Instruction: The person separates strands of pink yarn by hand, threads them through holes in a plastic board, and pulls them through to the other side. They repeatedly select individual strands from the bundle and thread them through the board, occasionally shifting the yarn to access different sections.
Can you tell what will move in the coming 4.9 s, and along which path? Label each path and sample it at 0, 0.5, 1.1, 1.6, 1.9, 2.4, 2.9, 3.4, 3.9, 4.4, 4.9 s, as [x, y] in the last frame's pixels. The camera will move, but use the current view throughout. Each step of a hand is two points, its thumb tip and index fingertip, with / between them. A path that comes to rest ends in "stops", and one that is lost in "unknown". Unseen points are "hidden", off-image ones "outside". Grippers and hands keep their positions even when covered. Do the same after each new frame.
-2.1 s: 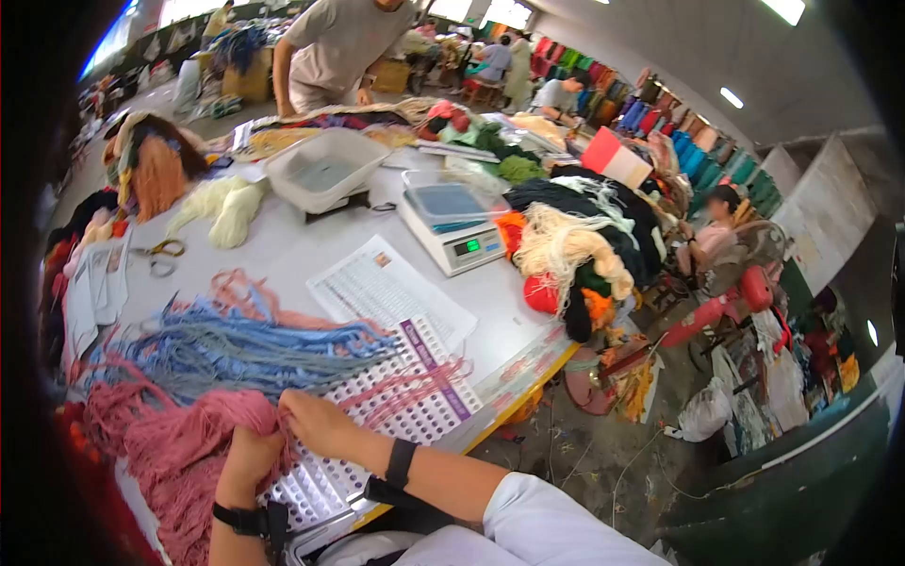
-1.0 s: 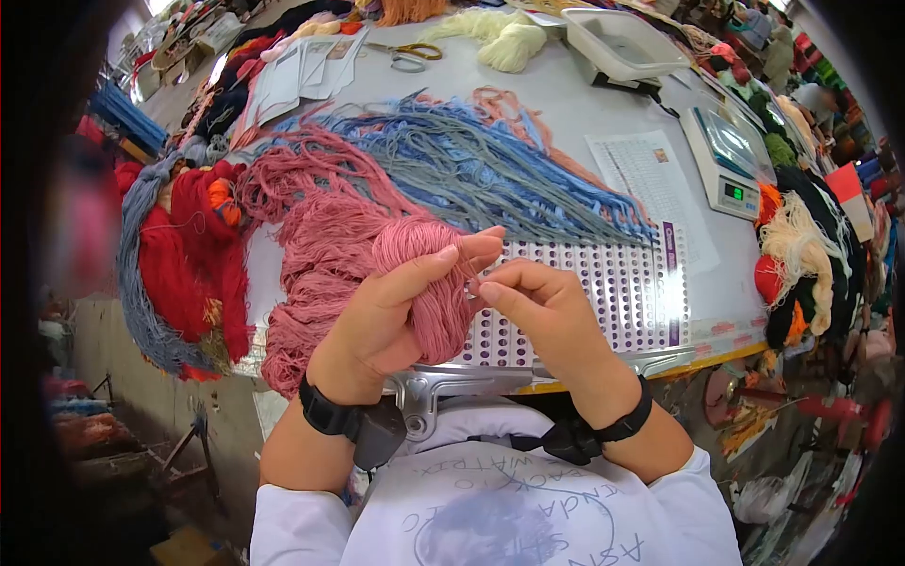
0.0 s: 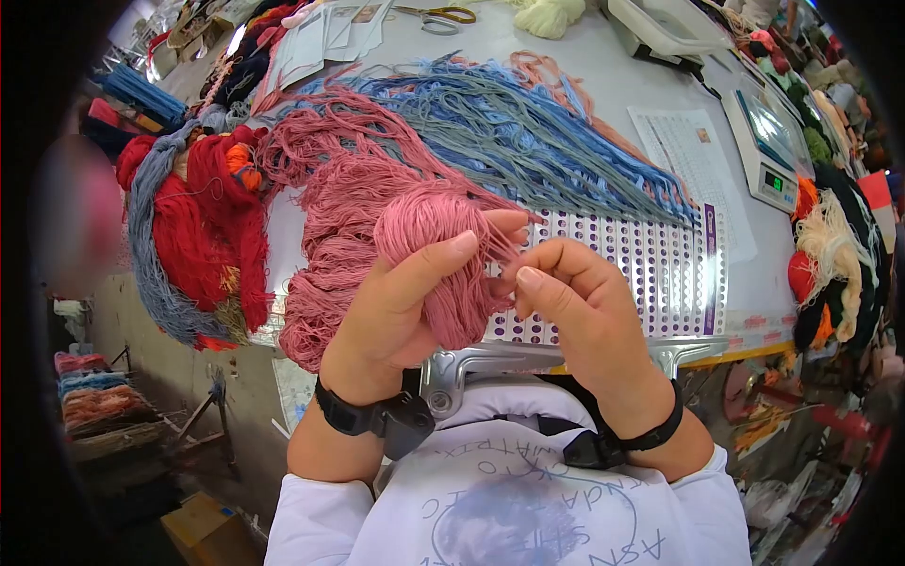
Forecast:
large pink yarn skein: [407, 241] [417, 240] [404, 244] [398, 242] [395, 243] [396, 245] [396, 245] [390, 242] [386, 242] [387, 244] [385, 257]
left hand: [462, 240]/[510, 222] [442, 241]/[521, 208] [479, 274]/[505, 223] [466, 270]/[496, 226] [464, 262]/[504, 221] [460, 267]/[500, 226] [468, 276]/[502, 229] [463, 282]/[508, 228] [452, 245]/[497, 212] [477, 278]/[497, 213] [395, 321]/[421, 276]
right hand: [522, 281]/[513, 275] [498, 303]/[499, 300] [505, 321]/[497, 309] [505, 306]/[508, 298] [501, 315]/[500, 304] [509, 310]/[495, 305] [510, 314]/[496, 308] [505, 307]/[497, 298] [509, 280]/[508, 254] [503, 300]/[503, 303] [615, 361]/[600, 343]

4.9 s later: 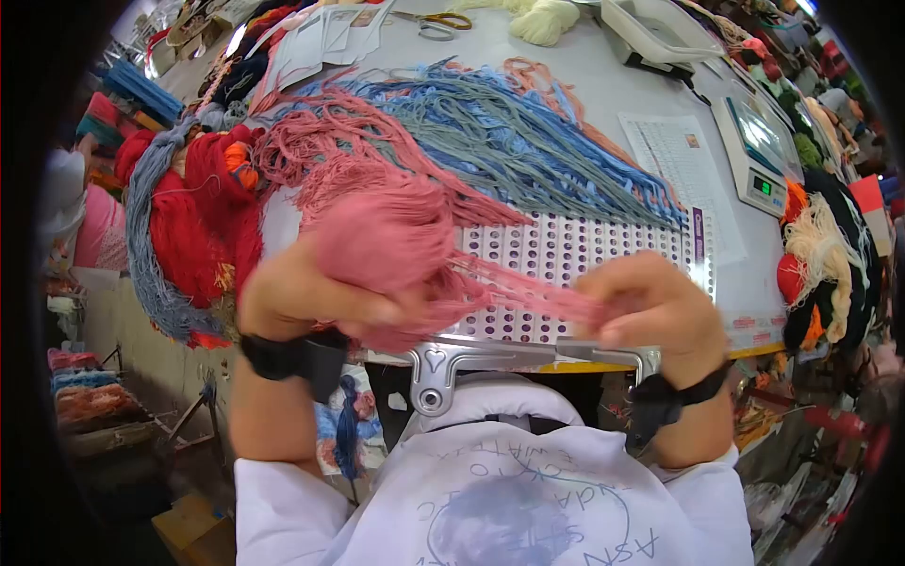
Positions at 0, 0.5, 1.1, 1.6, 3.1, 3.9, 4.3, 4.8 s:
large pink yarn skein: [382, 243] [291, 241] [432, 205] [438, 192] [348, 169] [450, 227] [438, 232] [433, 239]
thin bunch of pink yarn strands: [544, 296] [726, 321] [695, 237] [679, 220] [464, 175] hidden hidden hidden
left hand: [390, 304]/[416, 264] [118, 184]/[121, 180] [546, 229]/[547, 231] [554, 219]/[551, 227] [310, 64]/[314, 58] [521, 243]/[552, 215] [525, 260]/[536, 220] [508, 259]/[534, 223]
right hand: [602, 343]/[587, 327] [859, 332]/[857, 330] [564, 219]/[566, 223] [566, 233]/[562, 226] [577, 226]/[578, 213] [558, 272]/[534, 282] [556, 299]/[527, 303] [550, 298]/[523, 294]

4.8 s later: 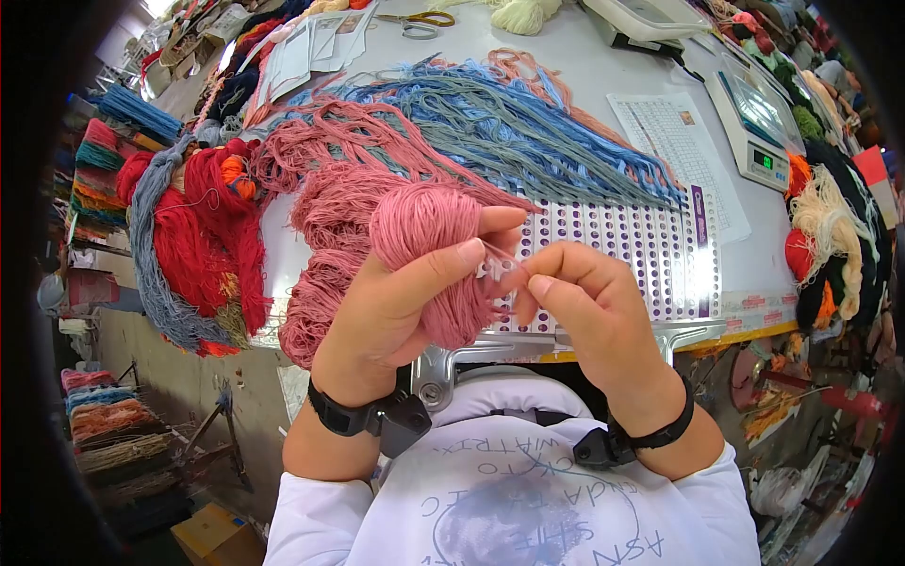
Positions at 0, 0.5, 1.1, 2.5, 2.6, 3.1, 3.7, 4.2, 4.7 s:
large pink yarn skein: [402, 236] [402, 238] [398, 241] [392, 236] [388, 236] [351, 247] [284, 237] [279, 246] [358, 187]
thin bunch of pink yarn strands: hidden hidden hidden hidden hidden [619, 253] [706, 333] [718, 234] [772, 293]
left hand: [474, 250]/[507, 212] [453, 240]/[515, 219] [475, 286]/[495, 214] [468, 259]/[491, 209] [466, 266]/[491, 211] [284, 321]/[316, 285] [137, 154]/[143, 138] [131, 209]/[132, 190] [353, 134]/[372, 112]
right hand: [527, 288]/[500, 286] [488, 300]/[490, 300] [501, 307]/[498, 308] [489, 291]/[488, 289] [490, 288]/[490, 290] [739, 253]/[729, 249] [884, 282]/[878, 271] [886, 297]/[884, 284] [794, 184]/[780, 175]

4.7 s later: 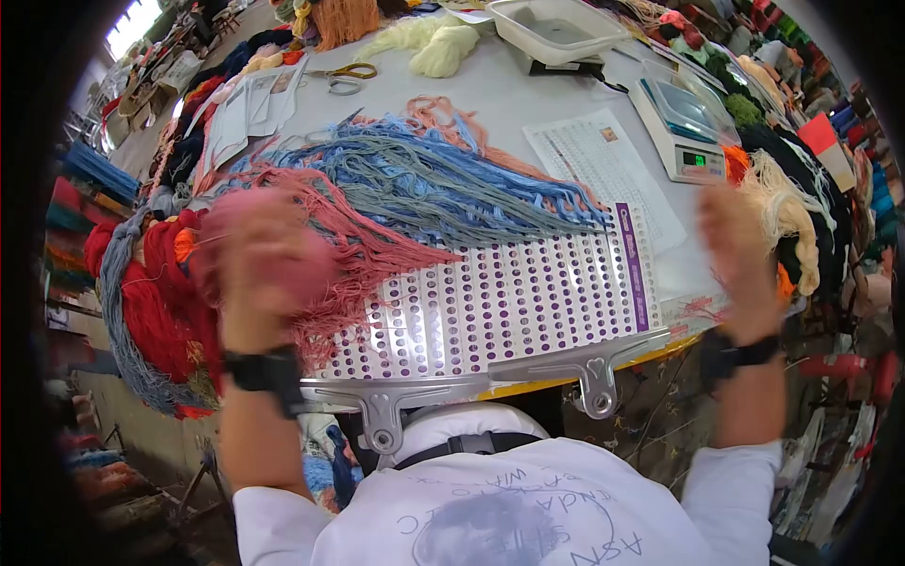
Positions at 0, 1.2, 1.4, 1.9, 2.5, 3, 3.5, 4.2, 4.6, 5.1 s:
large pink yarn skein: [283, 269] [363, 248] [357, 245] [377, 243] [320, 253] [346, 286] [326, 291] [322, 295] [327, 299] [316, 313]
thin bunch of pink yarn strands: [703, 300] [566, 244] [529, 252] [523, 249] [419, 239] hidden hidden hidden hidden hidden
left hand: [271, 223]/[286, 198] [419, 222]/[421, 223] [367, 192]/[377, 189] [469, 235]/[469, 233] [318, 178]/[345, 165] [387, 275]/[440, 258] [371, 294]/[401, 256] [377, 307]/[400, 255] [367, 310]/[418, 260] [377, 333]/[395, 264]
right hand: [714, 186]/[699, 179] [508, 268]/[502, 252] [507, 262]/[506, 254] [507, 253]/[505, 242] [487, 263]/[489, 255] [433, 313]/[425, 307] [422, 327]/[415, 326] [425, 331]/[418, 329] [400, 354]/[405, 345] [408, 361]/[417, 360]

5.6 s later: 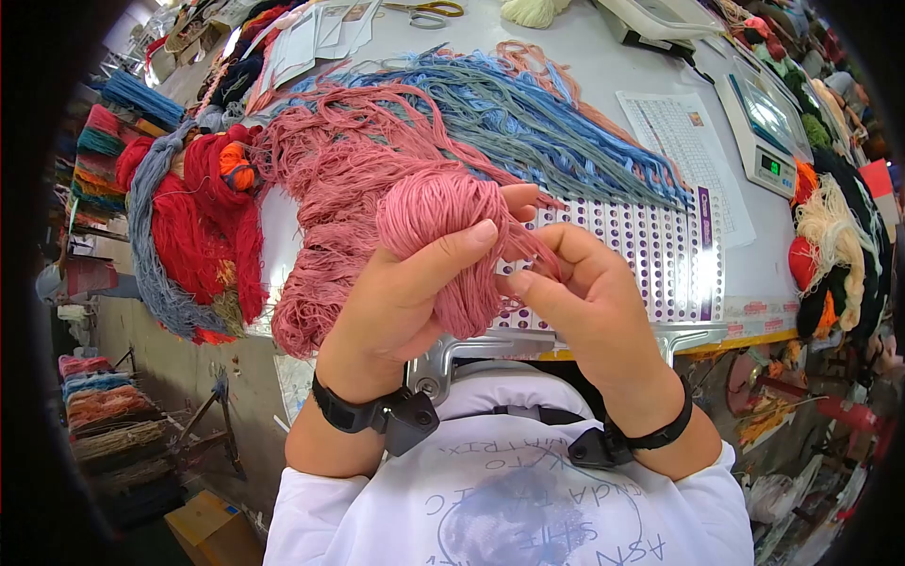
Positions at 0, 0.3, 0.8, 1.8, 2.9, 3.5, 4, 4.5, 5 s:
large pink yarn skein: [413, 222] [407, 230] [395, 231] [291, 203] [462, 176] [468, 164] [476, 162] [402, 144] [466, 199]
thin bunch of pink yarn strands: hidden hidden hidden [738, 312] [705, 221] [661, 221] [593, 202] [533, 172] hidden
left hand: [484, 225]/[515, 189] [473, 232]/[518, 197] [487, 259]/[499, 190] [194, 118]/[201, 106] [589, 211]/[585, 217] [525, 128]/[534, 129] [532, 156]/[529, 151] [393, 64]/[416, 61] [518, 187]/[572, 189]
right hand: [519, 272]/[518, 271] [499, 287]/[503, 289] [507, 288]/[508, 292] [873, 251]/[868, 240] [598, 224]/[591, 217] [614, 209]/[619, 208] [610, 215]/[606, 203] [599, 213]/[600, 208] [569, 247]/[550, 246]

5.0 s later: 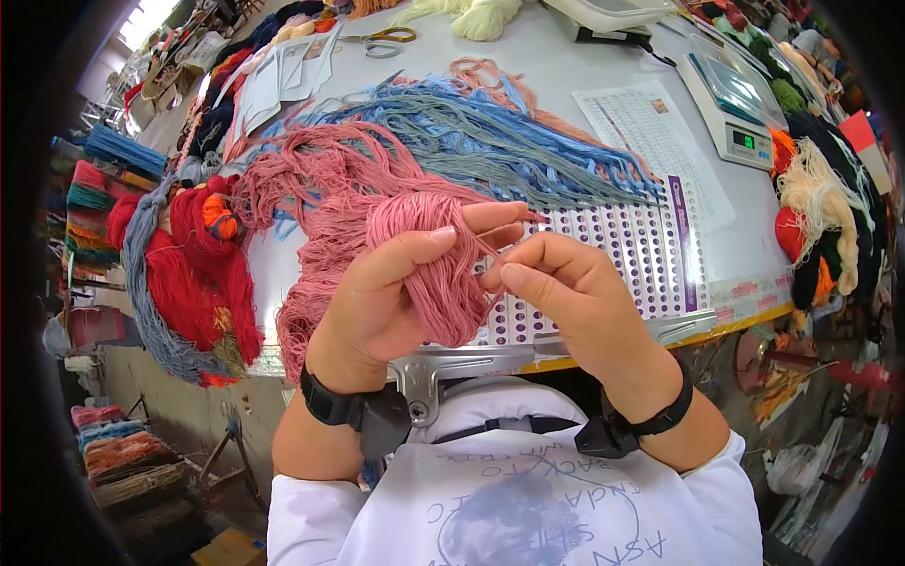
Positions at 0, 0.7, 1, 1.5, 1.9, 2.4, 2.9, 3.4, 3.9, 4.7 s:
large pink yarn skein: [403, 241] [378, 259] [391, 266] [375, 275] [376, 268] [376, 265] [375, 260] [378, 257] [376, 259] [342, 272]
left hand: [444, 224]/[510, 211] [443, 262]/[482, 219] [441, 259]/[497, 228] [461, 301]/[474, 221] [443, 291]/[477, 223] [446, 286]/[473, 222] [447, 273]/[465, 214] [431, 237]/[459, 201] [449, 278]/[449, 193] [282, 272]/[292, 246]
right hand: [508, 271]/[492, 271] [498, 304]/[479, 304] [470, 310]/[471, 303] [477, 322]/[474, 327] [484, 316]/[476, 320] [479, 317]/[474, 312] [482, 293]/[486, 293] [480, 295]/[474, 285] [476, 307]/[473, 299] [698, 288]/[690, 291]

